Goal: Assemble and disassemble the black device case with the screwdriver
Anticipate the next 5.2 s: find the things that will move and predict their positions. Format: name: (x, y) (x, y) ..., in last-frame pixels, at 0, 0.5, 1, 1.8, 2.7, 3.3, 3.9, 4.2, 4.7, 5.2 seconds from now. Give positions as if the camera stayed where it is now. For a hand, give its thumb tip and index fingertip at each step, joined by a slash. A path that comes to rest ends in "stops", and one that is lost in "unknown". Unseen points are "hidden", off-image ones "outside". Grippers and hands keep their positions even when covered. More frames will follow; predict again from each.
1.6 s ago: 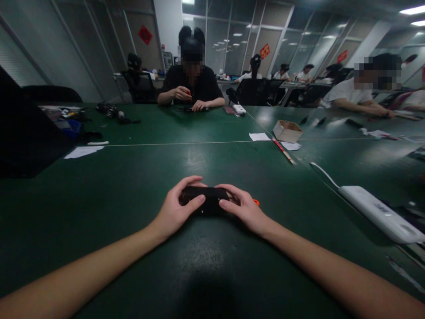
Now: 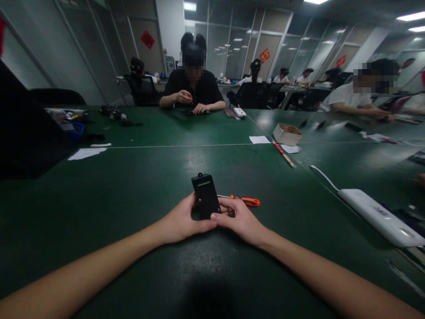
black device case with green circuit board: (207, 198) (206, 201) (206, 200) (185, 177) (186, 180) (190, 183) (185, 179) (188, 181) stops
flat black case cover: (207, 198) (207, 202) (207, 202) (187, 177) (193, 180) (196, 183) (192, 178) (195, 181) stops
orange and black screwdriver: (242, 200) (242, 200) (242, 200) (236, 191) (227, 203) (221, 200) (225, 204) (229, 207) (227, 205) (219, 202)
left hand: (215, 224)/(214, 197) (221, 230)/(212, 194) (220, 227)/(215, 194) (197, 192)/(190, 180) (199, 195)/(192, 180) (201, 197)/(194, 179) (198, 194)/(190, 181) (200, 196)/(193, 180) stops
right hand: (210, 218)/(202, 209) (208, 221)/(200, 208) (206, 223)/(200, 206) (233, 196)/(234, 194) (221, 209)/(215, 203) (225, 209)/(214, 202) (222, 208)/(212, 202) (226, 202)/(216, 201) (223, 205)/(212, 202) (224, 215)/(212, 202)

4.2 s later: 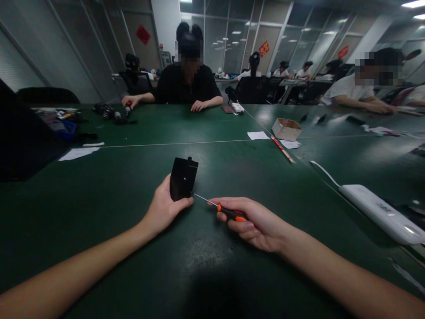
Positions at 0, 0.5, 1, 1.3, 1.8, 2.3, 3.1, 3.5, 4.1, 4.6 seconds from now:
orange and black screwdriver: (221, 209) (219, 206) (211, 204) (211, 203) (221, 193) (218, 199) (218, 201) stops
left hand: (194, 196)/(187, 179) (194, 197)/(187, 177) (194, 198)/(186, 176) (193, 200)/(187, 178) (188, 183)/(187, 183) (190, 186)/(188, 185) (193, 186)/(188, 185) (192, 187)/(188, 185) stops
right hand: (221, 202)/(210, 201) (217, 206)/(206, 202) (219, 216)/(207, 202) (223, 214)/(211, 202) (221, 196)/(212, 188) (217, 202)/(208, 198) (222, 199)/(211, 195) (222, 201)/(210, 200) (221, 207)/(214, 195) (222, 202)/(211, 203)

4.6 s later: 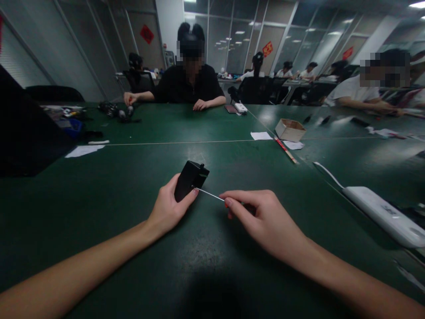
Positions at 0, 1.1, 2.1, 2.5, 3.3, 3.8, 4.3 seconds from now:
black device case with green circuit board: (189, 183) (190, 184) (190, 184) (190, 183) (190, 183) (192, 180) (198, 194)
flat black case cover: (197, 184) (199, 185) (198, 184) (197, 183) (196, 183) (196, 180) (202, 192)
orange and black screwdriver: (226, 201) (229, 203) (223, 204) (221, 202) (224, 201) (224, 190) (226, 201)
left hand: (198, 188)/(192, 185) (199, 190)/(193, 185) (199, 190)/(195, 184) (197, 188)/(193, 186) (197, 188)/(194, 185) (190, 180)/(197, 178) (201, 203)/(198, 187)
right hand: (227, 200)/(215, 201) (230, 215)/(223, 204) (234, 218)/(223, 214) (232, 223)/(216, 206) (233, 219)/(219, 211) (227, 198)/(222, 191) (213, 212)/(213, 197)

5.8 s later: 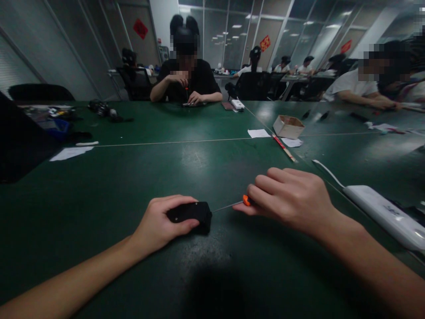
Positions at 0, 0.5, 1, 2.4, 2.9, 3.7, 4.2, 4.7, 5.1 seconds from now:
black device case with green circuit board: (189, 217) (189, 218) (190, 220) (194, 223) (194, 225) (194, 224) (191, 223) stops
flat black case cover: (190, 213) (189, 215) (191, 217) (193, 221) (194, 223) (193, 222) (190, 222) (164, 186) (168, 184)
orange and black screwdriver: (246, 200) (247, 199) (246, 203) (227, 209) (210, 213) (207, 212) (217, 206) (221, 195) (222, 200)
left hand: (197, 219)/(196, 203) (198, 220)/(198, 204) (200, 225)/(199, 206) (204, 235)/(202, 211) (205, 238)/(205, 212) (204, 238)/(207, 211) (201, 238)/(203, 211) (152, 171)/(176, 179) (146, 170)/(175, 175)
right hand: (238, 205)/(259, 197) (239, 205)/(258, 196) (239, 209)/(259, 199) (220, 216)/(231, 207) (218, 211)/(210, 200) (217, 210)/(208, 202) (220, 207)/(216, 200) (223, 199)/(223, 193) (220, 205)/(219, 196)

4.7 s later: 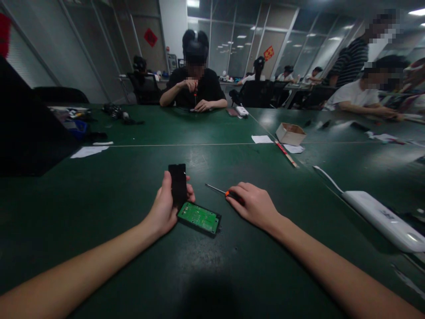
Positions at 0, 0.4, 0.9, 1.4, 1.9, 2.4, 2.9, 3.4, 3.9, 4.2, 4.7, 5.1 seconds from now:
black device case with green circuit board: (199, 219) (199, 219) (202, 217) (227, 218) (235, 217) (225, 215) (216, 212) (216, 208) (216, 205) (220, 209) (224, 203) (230, 195)
flat black case cover: (178, 183) (179, 183) (182, 187) (206, 200) (204, 197) (203, 201) (197, 194) (198, 195) (198, 195) (200, 197) (199, 194) (203, 193)
orange and black screwdriver: (228, 194) (231, 199) (214, 189) stops
left hand: (169, 170)/(187, 178) (161, 169)/(186, 175) (190, 188)/(191, 178) (209, 208)/(213, 195) (216, 214)/(214, 198) (221, 220)/(210, 195) (209, 204)/(204, 194) (213, 218)/(209, 191) (207, 221)/(210, 192) (207, 226)/(212, 197) (201, 207)/(212, 192) (203, 202)/(214, 195)
right hand: (229, 198)/(229, 193) (227, 203)/(226, 196) (207, 232)/(211, 210) (231, 199)/(221, 186) (229, 207)/(225, 186) (226, 196)/(223, 186) (221, 205)/(216, 191) (221, 208)/(220, 187) (220, 220)/(215, 194) (223, 225)/(215, 198) (226, 215)/(220, 193) (229, 201)/(227, 186)

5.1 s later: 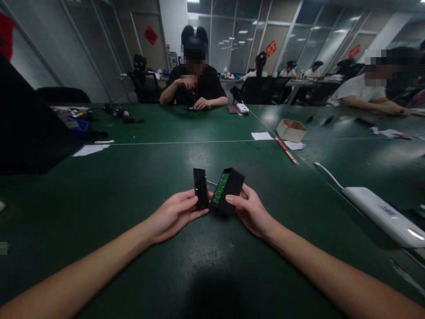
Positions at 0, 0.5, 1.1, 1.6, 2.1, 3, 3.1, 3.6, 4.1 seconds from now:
black device case with green circuit board: (227, 191) (223, 197) (222, 198) (222, 198) (224, 192) (222, 201) (222, 201) (217, 210) (211, 217)
flat black case cover: (201, 189) (207, 191) (207, 193) (211, 195) (217, 188) (221, 200) (222, 200) (217, 208) (211, 215)
left hand: (201, 198)/(212, 191) (209, 209)/(212, 195) (211, 211)/(208, 194) (212, 213)/(208, 193) (207, 204)/(211, 185) (213, 217)/(213, 194) (213, 218)/(213, 193) (214, 210)/(216, 201) (212, 213)/(213, 212)
right hand: (225, 197)/(224, 182) (219, 205)/(219, 185) (215, 208)/(217, 187) (215, 209)/(217, 186) (222, 200)/(220, 185) (221, 198)/(224, 181) (222, 197)/(224, 183) (215, 207)/(215, 192) (218, 194)/(211, 199)

